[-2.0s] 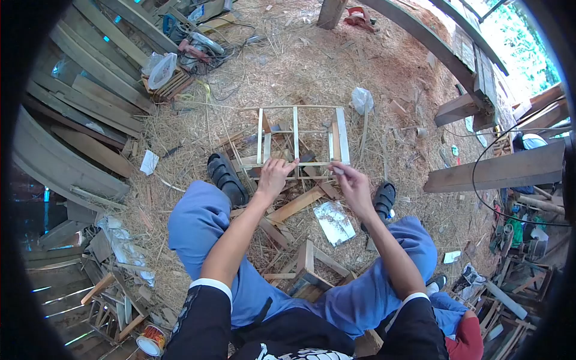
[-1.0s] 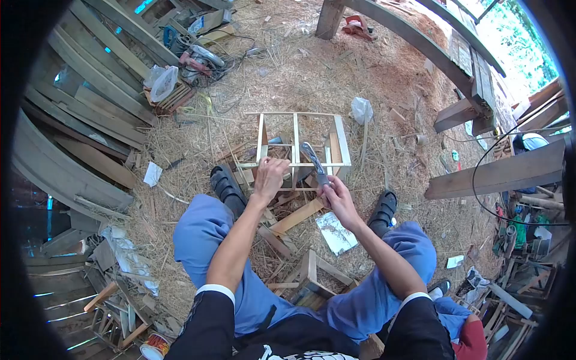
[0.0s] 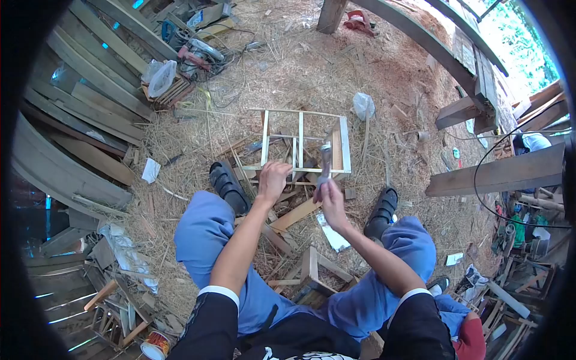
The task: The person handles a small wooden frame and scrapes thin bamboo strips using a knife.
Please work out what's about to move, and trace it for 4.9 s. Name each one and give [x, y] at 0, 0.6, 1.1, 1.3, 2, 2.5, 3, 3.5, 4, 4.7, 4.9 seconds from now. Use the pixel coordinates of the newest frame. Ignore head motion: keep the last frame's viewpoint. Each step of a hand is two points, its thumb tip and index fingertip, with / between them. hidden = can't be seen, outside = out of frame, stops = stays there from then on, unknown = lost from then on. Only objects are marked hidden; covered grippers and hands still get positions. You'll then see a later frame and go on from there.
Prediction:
small wooden frame: [302, 147] [302, 145] [303, 149] [321, 164] [369, 141] [382, 115] [385, 144] [394, 151] [397, 157] [396, 155] [393, 152]
steel knife: [324, 169] [317, 174] [363, 163] [393, 163] [434, 165] [423, 159] [444, 160] [451, 166] [452, 168] [451, 165] [450, 163]
left hand: [287, 172]/[291, 167] [287, 171]/[289, 166] [298, 174]/[296, 170] [323, 163]/[316, 164] [324, 137]/[325, 121] [319, 125]/[316, 106] [333, 142]/[330, 122] [344, 160]/[345, 128] [345, 180]/[349, 139] [346, 173]/[346, 131] [351, 159]/[347, 129]
right hand: [320, 185]/[315, 191] [319, 191]/[316, 197] [363, 168]/[356, 170] [392, 166]/[388, 165] [446, 164]/[435, 155] [423, 150]/[415, 144] [442, 154]/[433, 158] [449, 159]/[441, 164] [451, 162]/[443, 162] [450, 158]/[441, 162] [448, 157]/[439, 159]

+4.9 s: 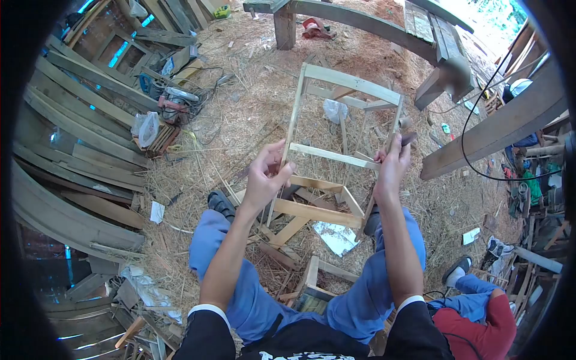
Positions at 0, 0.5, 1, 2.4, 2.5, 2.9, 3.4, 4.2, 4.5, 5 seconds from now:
small wooden frame: [335, 148] [327, 153] [322, 159] [318, 168] [318, 168] [310, 176] [292, 150] [279, 150] [282, 156] [286, 150]
steel knife: [406, 140] [396, 138] [390, 138] [384, 140] [382, 141] [368, 144] [372, 135] [338, 138] [329, 156] [331, 175]
left hand: [292, 166]/[285, 140] [283, 164]/[281, 144] [278, 149]/[277, 158] [277, 148]/[281, 148] [276, 148]/[280, 148] [270, 150]/[273, 145] [256, 155]/[254, 140] [240, 150]/[242, 151] [248, 159]/[249, 164] [258, 171]/[252, 171]
right hand: [401, 135]/[392, 141] [390, 133]/[382, 139] [383, 136]/[374, 141] [376, 138]/[369, 144] [375, 138]/[368, 144] [361, 143]/[353, 152] [367, 129]/[356, 131] [331, 137]/[324, 141] [325, 156]/[321, 162] [328, 176]/[331, 175]

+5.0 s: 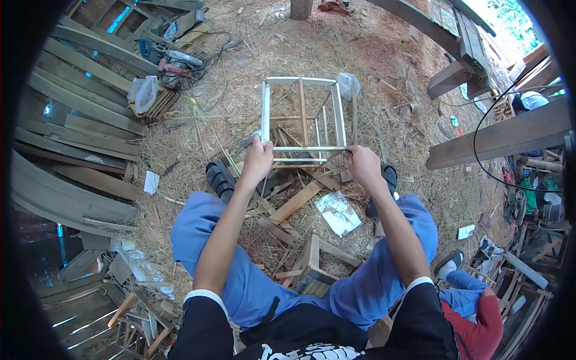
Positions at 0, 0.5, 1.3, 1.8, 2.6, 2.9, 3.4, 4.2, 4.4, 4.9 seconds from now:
small wooden frame: [302, 121] [314, 118] [324, 126] [322, 141] [319, 130] [304, 148] [301, 166] stops
steel knife: [347, 153] [344, 168] hidden hidden hidden hidden [350, 178] [387, 156] [382, 146] [409, 183]
left hand: [269, 142]/[262, 141] [297, 152]/[292, 130] [302, 155]/[301, 148] [300, 169]/[295, 163] [303, 162]/[296, 158] [295, 179]/[286, 172] [322, 184]/[316, 165] [330, 205]/[353, 185] [333, 192]/[348, 174] [348, 202]/[356, 181]
right hand: [345, 154]/[347, 154] [344, 166]/[347, 167] [349, 174]/[350, 172] [343, 186]/[349, 184] [353, 159]/[356, 159] [338, 176]/[344, 177] [351, 167]/[355, 170] [383, 154]/[392, 164] [377, 149]/[389, 158] [411, 167]/[416, 172]

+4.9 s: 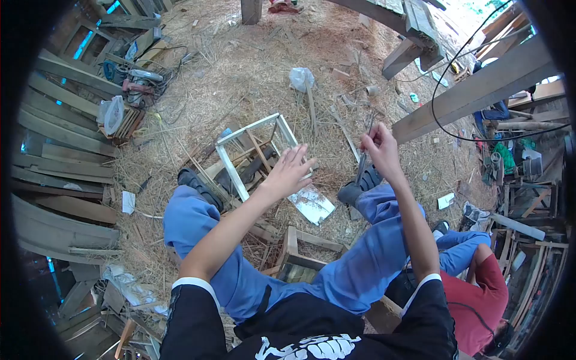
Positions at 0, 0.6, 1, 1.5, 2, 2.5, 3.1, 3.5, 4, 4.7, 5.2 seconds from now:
small wooden frame: [260, 157] [260, 157] [260, 157] [260, 157] [262, 156] [205, 158] [217, 132] [235, 122] [255, 123] stops
steel knife: [365, 151] [352, 145] [347, 145] [315, 130] [296, 141] [244, 130] [253, 116] [275, 102] [272, 116] [227, 132] [208, 173]
left hand: [309, 181]/[314, 159] [333, 184]/[332, 172] [341, 179]/[340, 172] [288, 167]/[279, 158] [253, 166]/[236, 147] [189, 186]/[176, 164] [185, 159]/[186, 148] [204, 139]/[208, 131] [232, 143]/[230, 132] [209, 178]/[204, 162] [211, 193]/[211, 189]
right hand: [363, 135]/[370, 139] [353, 127]/[357, 133] [352, 125]/[353, 129] [312, 138]/[312, 148] [294, 147]/[297, 152] [248, 145]/[254, 150] [250, 127]/[255, 140] [270, 114]/[272, 124] [273, 126]/[280, 127] [231, 139]/[237, 139] [211, 176]/[217, 172]

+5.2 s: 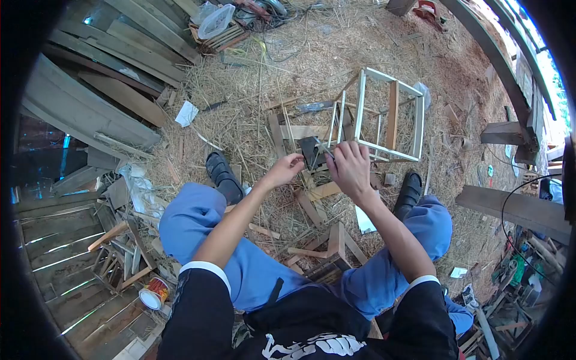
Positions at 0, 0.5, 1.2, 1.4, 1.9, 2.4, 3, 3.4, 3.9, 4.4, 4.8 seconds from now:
steel knife: [326, 151] [327, 151] [317, 149] [315, 148] [313, 150] [410, 197] [448, 213] [480, 196] [480, 196] [478, 201] [478, 205]
thin bamboo strip: [289, 131] [289, 131] [287, 126] [287, 125] [284, 113] [379, 167] [466, 208] [505, 204] [503, 198] [500, 199] [500, 204]
left hand: [304, 164]/[303, 157] [306, 168]/[305, 165] [293, 143]/[292, 146] [296, 142]/[293, 146] [292, 137]/[293, 139] [369, 175]/[374, 157] [448, 215]/[453, 203] [482, 203]/[481, 205] [480, 203]/[483, 197] [479, 208]/[481, 193] [477, 211]/[482, 194]
right hand: [328, 155]/[337, 155] [331, 162]/[340, 164] [317, 157]/[321, 159] [314, 153]/[318, 156] [315, 159]/[320, 162] [409, 211]/[416, 200] [451, 229]/[454, 218] [481, 213]/[483, 202] [479, 213]/[485, 199] [480, 215]/[487, 202] [479, 219]/[486, 205]

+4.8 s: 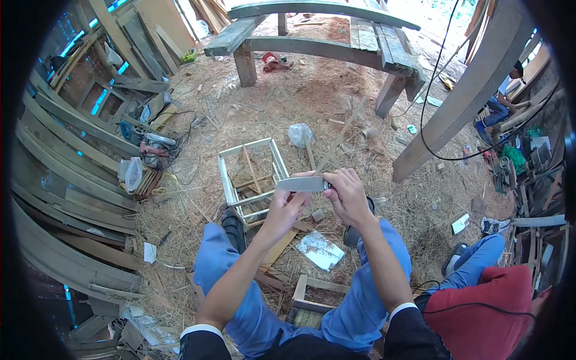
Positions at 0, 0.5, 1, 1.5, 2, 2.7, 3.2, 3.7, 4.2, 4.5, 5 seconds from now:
steel knife: [308, 184] [300, 195] [288, 194] [322, 178] [305, 184] [314, 192] [372, 148] [304, 167] [289, 183] [291, 186] [378, 143]
thin bamboo strip: [322, 164] [319, 176] [305, 167] [307, 164] [320, 169] [332, 169] [298, 174] [290, 163] [296, 163] [300, 162] [308, 180]
left hand: [309, 189]/[313, 173] [310, 196]/[314, 191] [294, 196]/[297, 189] [294, 189]/[296, 185] [309, 194]/[313, 192] [315, 200]/[318, 205] [294, 197]/[302, 190] [286, 177]/[298, 182] [290, 184]/[290, 169] [290, 189]/[295, 176] [295, 202]/[302, 189]
right hand: [320, 192]/[323, 176] [315, 206]/[321, 192] [302, 201]/[308, 186] [335, 187]/[344, 175] [322, 192]/[329, 187] [331, 198]/[337, 186] [380, 162]/[381, 162] [320, 178]/[324, 172] [303, 195]/[308, 183] [304, 195]/[314, 185] [381, 160]/[379, 164]

